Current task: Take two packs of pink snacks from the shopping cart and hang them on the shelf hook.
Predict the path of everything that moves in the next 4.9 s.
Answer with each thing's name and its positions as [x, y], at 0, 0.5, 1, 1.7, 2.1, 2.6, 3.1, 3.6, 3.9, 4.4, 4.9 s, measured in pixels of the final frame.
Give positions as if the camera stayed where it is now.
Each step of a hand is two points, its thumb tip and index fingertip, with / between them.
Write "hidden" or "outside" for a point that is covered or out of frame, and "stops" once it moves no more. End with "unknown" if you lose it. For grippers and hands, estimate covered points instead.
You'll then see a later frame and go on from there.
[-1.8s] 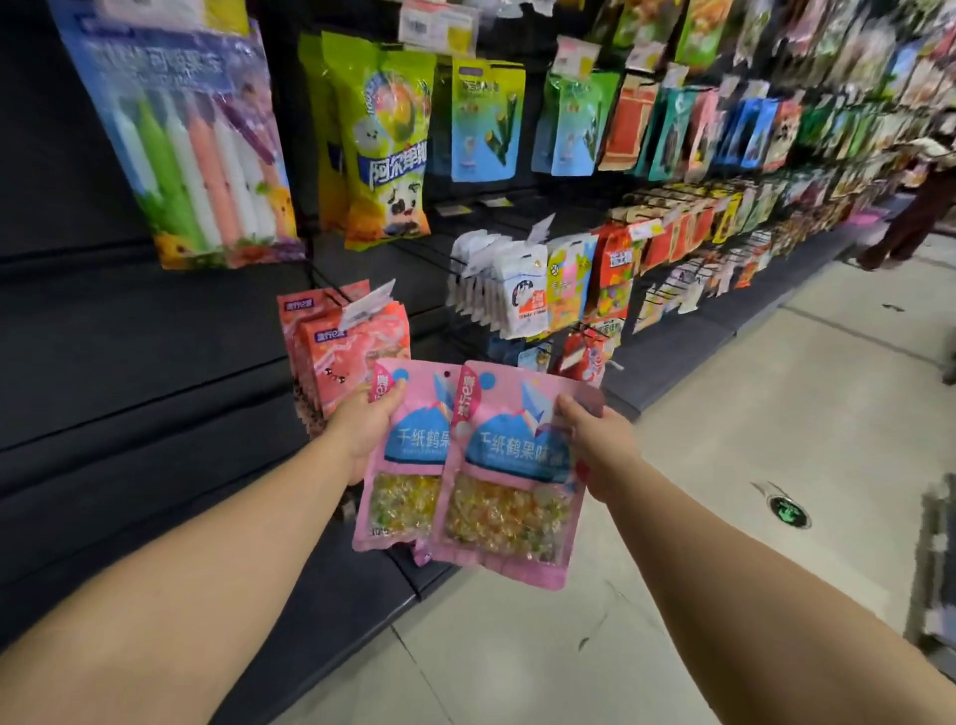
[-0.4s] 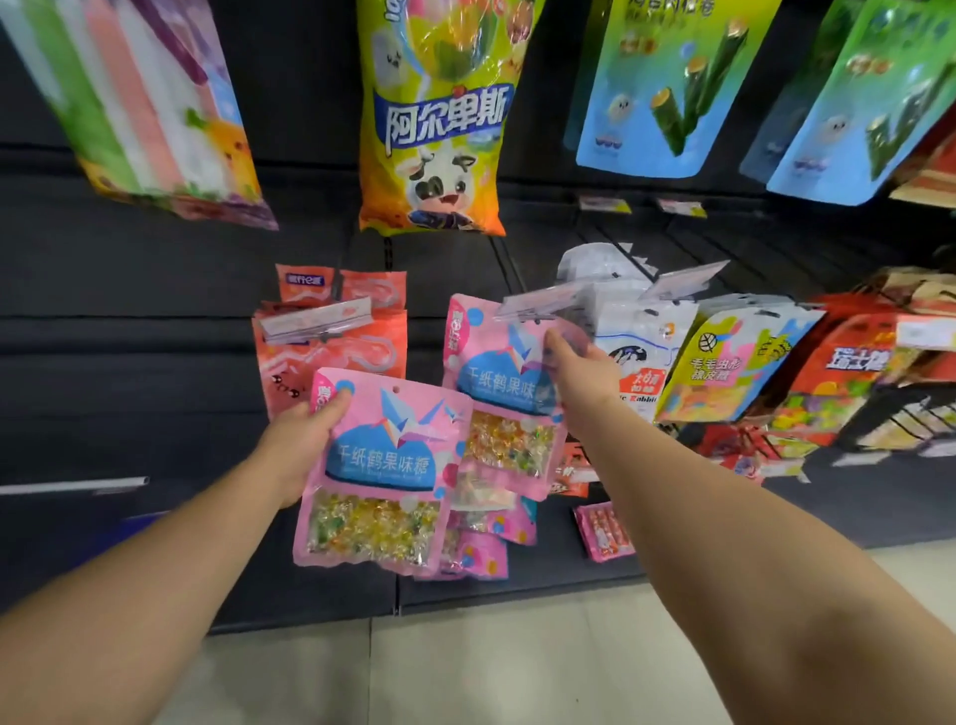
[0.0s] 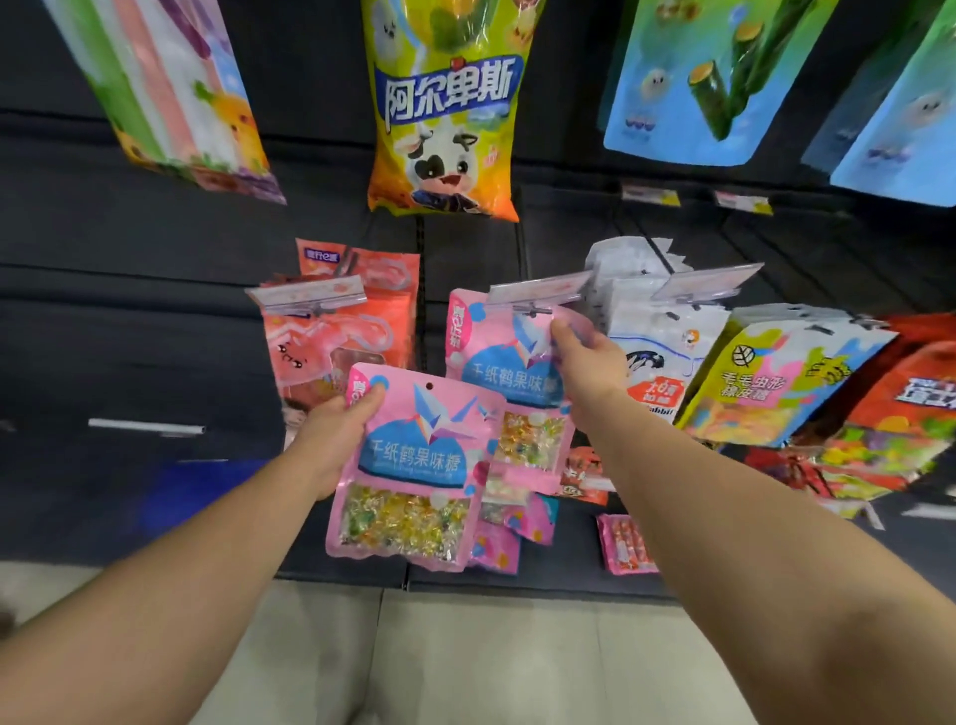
pink candy pack: [515, 387] [524, 333] hidden hidden hidden hidden hidden hidden hidden hidden hidden
pink candy pack: [414, 466] [474, 436] [513, 399] [507, 400] [515, 350] stops
left hand: [388, 385]/[392, 397] [458, 352]/[450, 372] [486, 312]/[482, 332] [480, 307]/[460, 335] [462, 352]/[426, 353] [68, 519]/[21, 499] outside outside outside outside outside
right hand: [554, 320]/[553, 341] [569, 337]/[584, 353] [560, 320]/[576, 330] [554, 320]/[572, 328] [534, 373]/[546, 380] [84, 510]/[84, 462] outside outside outside outside outside

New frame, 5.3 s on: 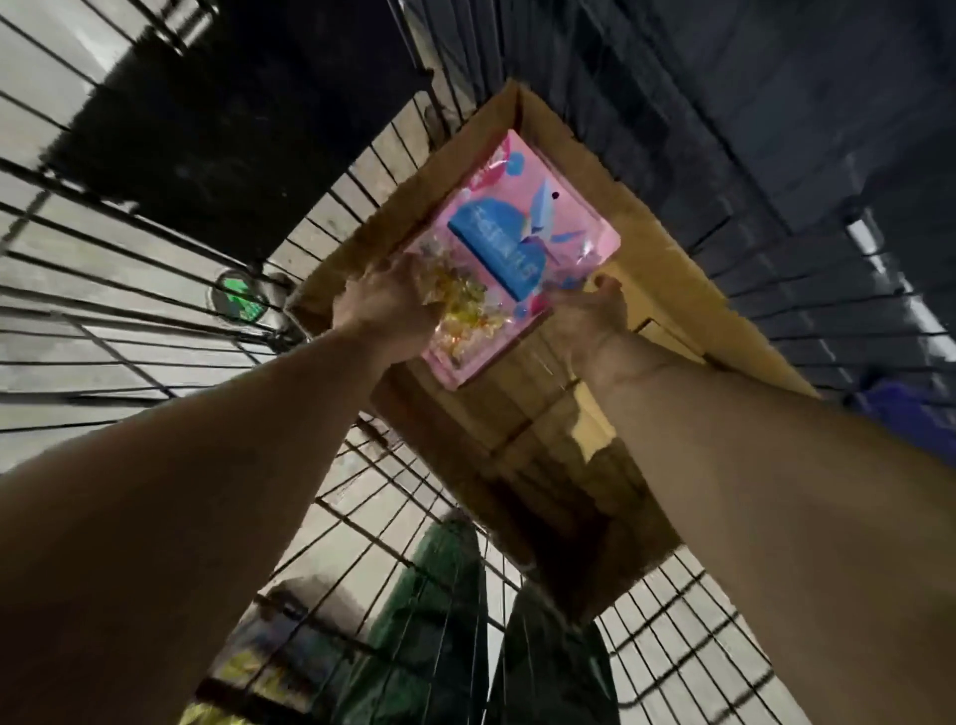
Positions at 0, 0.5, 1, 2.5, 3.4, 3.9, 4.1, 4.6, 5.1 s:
pink candy pack: [494, 259] [496, 276] [638, 401] outside outside outside outside outside outside
pink candy pack: hidden [512, 269] [663, 409] hidden outside outside outside outside outside
left hand: [446, 302]/[415, 259] [443, 272]/[414, 247] [651, 316]/[636, 301] unknown
right hand: [535, 284]/[566, 276] [525, 263]/[538, 274] [716, 386]/[698, 371] unknown

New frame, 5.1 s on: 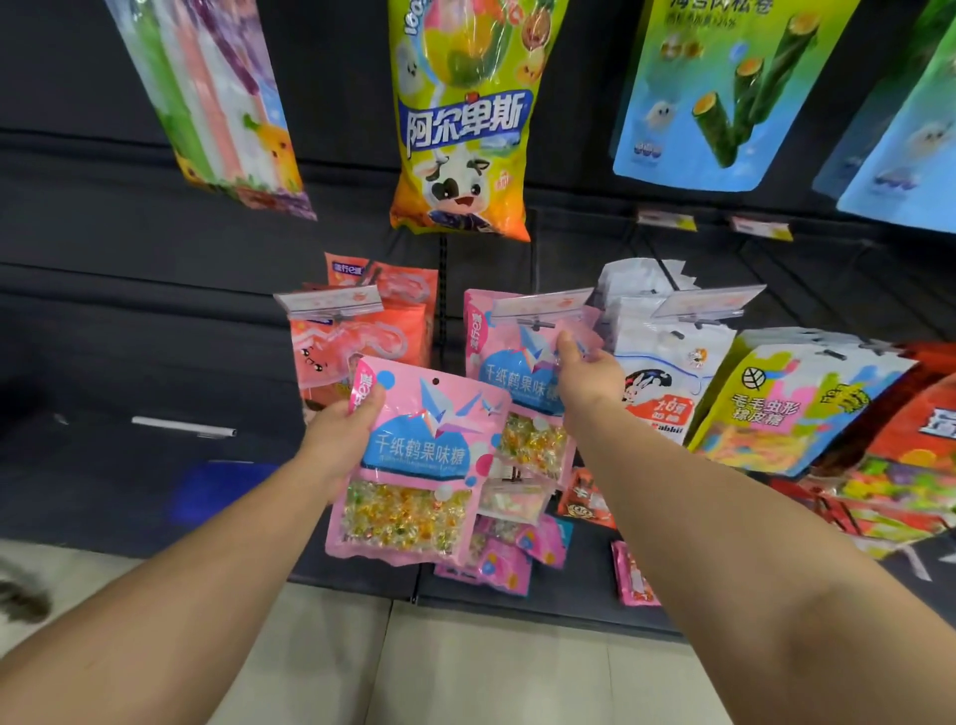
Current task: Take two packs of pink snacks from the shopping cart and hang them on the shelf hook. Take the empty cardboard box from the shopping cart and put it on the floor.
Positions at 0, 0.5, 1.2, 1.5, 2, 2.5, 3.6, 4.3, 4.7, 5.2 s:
pink candy pack: [527, 389] [539, 339] hidden hidden hidden hidden hidden hidden hidden hidden
pink candy pack: [418, 462] [488, 439] [518, 406] [520, 388] [529, 381] [519, 384] hidden hidden hidden hidden
left hand: [386, 387]/[390, 408] [455, 365]/[456, 386] [509, 348]/[490, 364] [505, 346]/[478, 364] [487, 397]/[464, 387] [239, 475]/[199, 457] outside outside outside outside
right hand: [563, 328]/[571, 351] [552, 359]/[544, 376] [561, 331]/[568, 351] [563, 338]/[594, 346] [554, 372]/[562, 354] [278, 454]/[273, 430] outside outside outside outside

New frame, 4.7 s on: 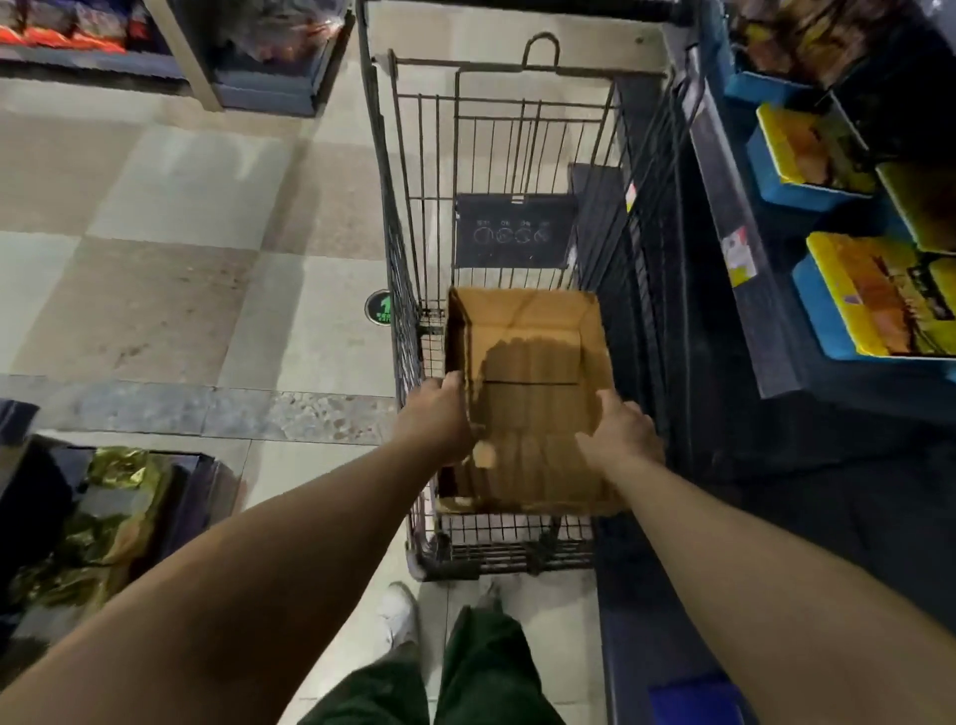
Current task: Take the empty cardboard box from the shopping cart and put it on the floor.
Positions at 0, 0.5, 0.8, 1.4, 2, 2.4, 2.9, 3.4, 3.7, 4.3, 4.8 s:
open brown cardboard box: [529, 401] [527, 393] [523, 398] [557, 328] [265, 80] outside outside outside outside outside outside
left hand: [482, 431]/[457, 376] [476, 440]/[440, 405] [473, 443]/[433, 417] [504, 358]/[447, 338] [58, 224]/outside outside outside outside outside outside outside
right hand: [582, 428]/[601, 390] [589, 424]/[611, 389] [586, 425]/[612, 407] [628, 366]/[667, 339] [396, 156]/[472, 61] [71, 128]/[128, 42] outside outside outside outside outside

